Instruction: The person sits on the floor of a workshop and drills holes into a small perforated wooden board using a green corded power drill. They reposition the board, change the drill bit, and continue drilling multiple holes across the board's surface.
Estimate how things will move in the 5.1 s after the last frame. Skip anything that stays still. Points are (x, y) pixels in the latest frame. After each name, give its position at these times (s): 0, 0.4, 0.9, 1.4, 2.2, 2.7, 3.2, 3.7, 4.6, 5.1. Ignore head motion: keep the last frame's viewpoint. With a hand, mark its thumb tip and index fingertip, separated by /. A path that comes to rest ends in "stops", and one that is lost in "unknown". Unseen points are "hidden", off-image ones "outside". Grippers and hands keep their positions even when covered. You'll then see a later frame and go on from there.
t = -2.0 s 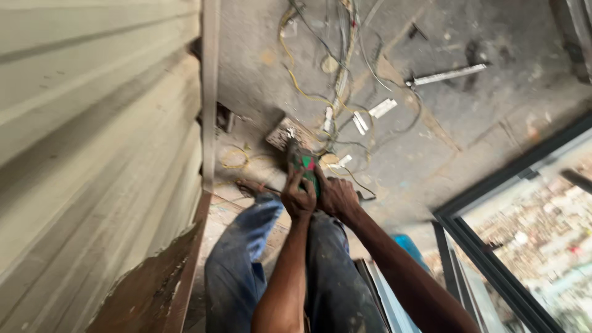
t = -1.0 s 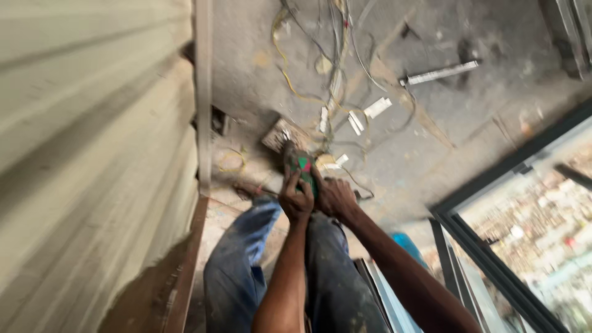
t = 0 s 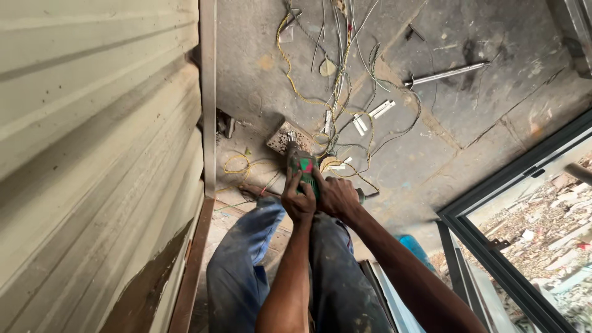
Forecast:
green corded power drill: (303, 171) (306, 170) (303, 171) (304, 172) (303, 165) (300, 174) (302, 224) (291, 233) (287, 242) (286, 242)
left hand: (302, 179)/(300, 167) (305, 176)/(303, 165) (301, 179)/(297, 168) (301, 179)/(297, 169) (301, 161)/(296, 158) (300, 174)/(290, 168) (288, 216)/(294, 214) (294, 225)/(281, 219) (290, 237)/(270, 233) (290, 237)/(270, 232)
right hand: (311, 192)/(314, 163) (311, 194)/(316, 162) (312, 194)/(313, 163) (312, 201)/(313, 164) (310, 191)/(312, 156) (317, 198)/(305, 168) (317, 250)/(310, 225) (297, 174)/(305, 172) (286, 147)/(292, 148) (286, 146)/(291, 146)

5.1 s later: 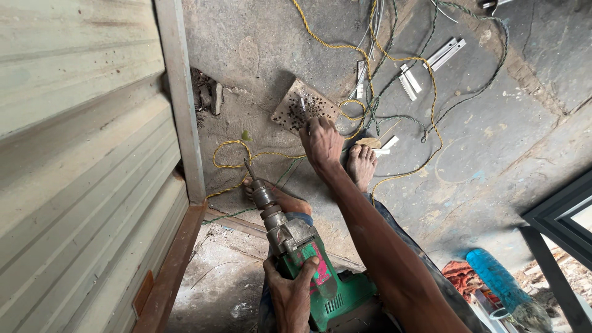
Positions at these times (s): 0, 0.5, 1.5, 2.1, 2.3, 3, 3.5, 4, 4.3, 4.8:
green corded power drill: (310, 266) (308, 264) (297, 266) (320, 251) (320, 255) (313, 258) (311, 259) (307, 255) (309, 245) (302, 238)
small aluminium strip: (303, 107) (303, 106) (464, 51) stops
small aluminium strip: (408, 89) (408, 89) (401, 92) (352, 124) (314, 110) (304, 107) stops
left hand: (315, 258)/(284, 250) (315, 259)/(284, 250) (305, 266)/(276, 252) (327, 247)/(299, 239) (325, 248)/(297, 244) (315, 252)/(294, 249) (312, 253)/(291, 250) (311, 249)/(288, 243) (307, 240)/(293, 232) (300, 226)/(307, 221)
right hand: (302, 123)/(310, 123) (306, 121)/(310, 116) (391, 97)/(401, 95) (348, 136)/(353, 127) (315, 123)/(318, 119) (303, 114)/(307, 110) (302, 111)/(307, 109) (318, 136)/(327, 131) (340, 235)/(342, 206) (316, 305)/(324, 232)

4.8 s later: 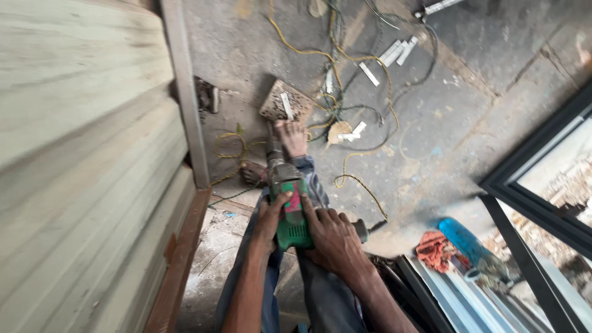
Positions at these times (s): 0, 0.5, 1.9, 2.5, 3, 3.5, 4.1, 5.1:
green corded power drill: (290, 202) (290, 195) (308, 154) (312, 153) (305, 141) (303, 138) stops
left hand: (288, 193)/(294, 191) (288, 183)/(286, 183) (305, 145)/(312, 156) (309, 143)/(314, 155) (312, 146)/(296, 143) (304, 139)/(293, 136) (298, 135)/(285, 133) (305, 136)/(293, 135)
right hand: (305, 251)/(306, 193) (308, 247)/(307, 185) (339, 192)/(320, 141) (344, 188)/(325, 140) (326, 186)/(320, 136) (318, 174)/(314, 130) (311, 169)/(308, 129) (313, 175)/(314, 128)

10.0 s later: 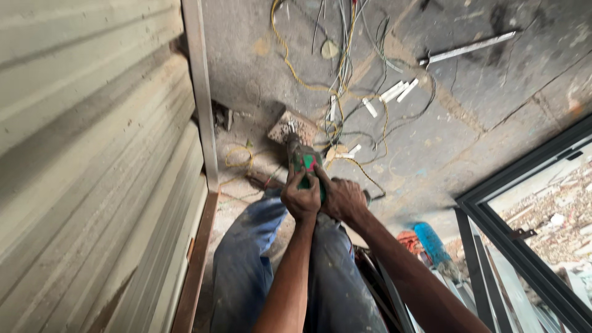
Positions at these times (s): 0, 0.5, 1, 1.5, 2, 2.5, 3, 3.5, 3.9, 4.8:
green corded power drill: (306, 166) (304, 167) (303, 167) (305, 165) (306, 171) (301, 179) (296, 186) (297, 184) stops
left hand: (306, 176)/(300, 169) (304, 177)/(297, 169) (304, 175)/(297, 168) (306, 174)/(299, 167) (306, 184)/(300, 176) (301, 186)/(293, 179) (298, 191)/(292, 185) (301, 189)/(295, 183) (301, 188)/(295, 182) (306, 185)/(295, 175)
right hand: (313, 201)/(315, 164) (315, 199)/(311, 164) (315, 198)/(311, 162) (313, 202)/(314, 162) (315, 205)/(314, 171) (313, 217)/(308, 180) (301, 220)/(304, 184) (302, 218)/(307, 182) (303, 219)/(307, 182) (298, 217)/(315, 183)

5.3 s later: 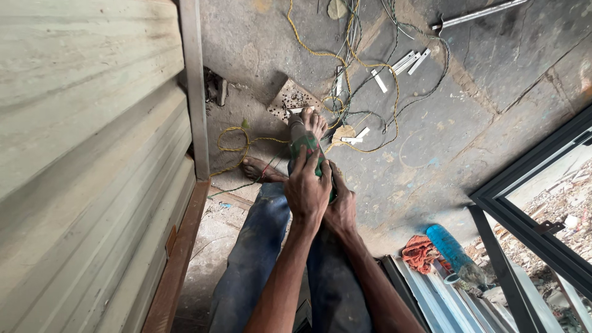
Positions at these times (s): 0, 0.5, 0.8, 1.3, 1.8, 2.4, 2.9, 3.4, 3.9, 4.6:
green corded power drill: (307, 149) (318, 134) (313, 139) (306, 137) (301, 137) (298, 139) (295, 138) (303, 142) (302, 140) (316, 142)
left hand: (325, 161)/(317, 151) (338, 154)/(331, 142) (334, 155)/(327, 142) (325, 153)/(318, 141) (316, 152)/(310, 140) (300, 141)/(295, 130) (293, 140)/(287, 131) (290, 141)/(282, 138) (288, 147)/(282, 144) (305, 159)/(308, 161)
right hand: (312, 190)/(332, 161) (320, 179)/(343, 150) (310, 183)/(337, 156) (300, 180)/(329, 153) (294, 181)/(322, 152) (287, 176)/(312, 140) (284, 179)/(306, 138) (304, 186)/(312, 141) (310, 179)/(310, 139) (340, 172)/(316, 154)

